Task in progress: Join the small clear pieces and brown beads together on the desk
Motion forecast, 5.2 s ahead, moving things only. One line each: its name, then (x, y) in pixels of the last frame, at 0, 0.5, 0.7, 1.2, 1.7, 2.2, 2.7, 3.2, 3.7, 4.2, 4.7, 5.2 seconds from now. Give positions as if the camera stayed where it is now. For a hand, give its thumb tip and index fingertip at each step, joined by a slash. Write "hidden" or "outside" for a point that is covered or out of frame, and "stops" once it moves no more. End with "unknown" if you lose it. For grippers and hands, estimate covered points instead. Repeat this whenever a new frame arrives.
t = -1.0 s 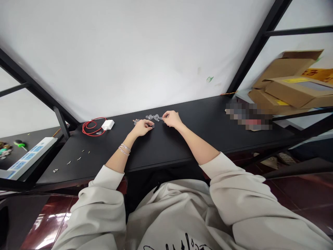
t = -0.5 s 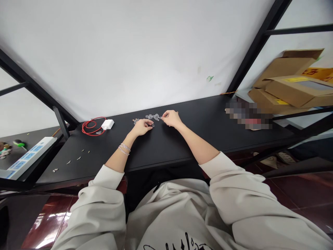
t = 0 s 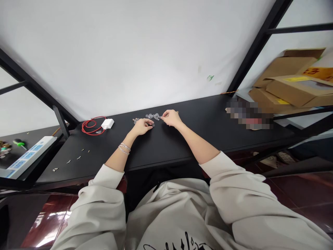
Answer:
small brown bead: (161, 117) (161, 117) (161, 117) (160, 118) (161, 118) (161, 118) (162, 118) (159, 118) (158, 118) (155, 117) stops
left hand: (151, 127)/(153, 124) (152, 127)/(153, 124) (152, 127)/(154, 124) (152, 124)/(154, 125) (152, 125)/(154, 125) (153, 125)/(155, 126) (152, 125)/(155, 126) (152, 118)/(149, 119) (152, 119)/(148, 119) (152, 122)/(153, 121) (155, 122)/(152, 121) (156, 122)/(153, 121)
right hand: (161, 118)/(163, 118) (161, 118)/(162, 118) (161, 118)/(163, 118) (161, 118)/(162, 119) (162, 118)/(162, 119) (162, 118)/(163, 119) (162, 119)/(163, 119) (159, 118)/(160, 118) (158, 119)/(159, 119) (154, 118)/(154, 117) (151, 119)/(154, 120) (150, 120)/(153, 120)

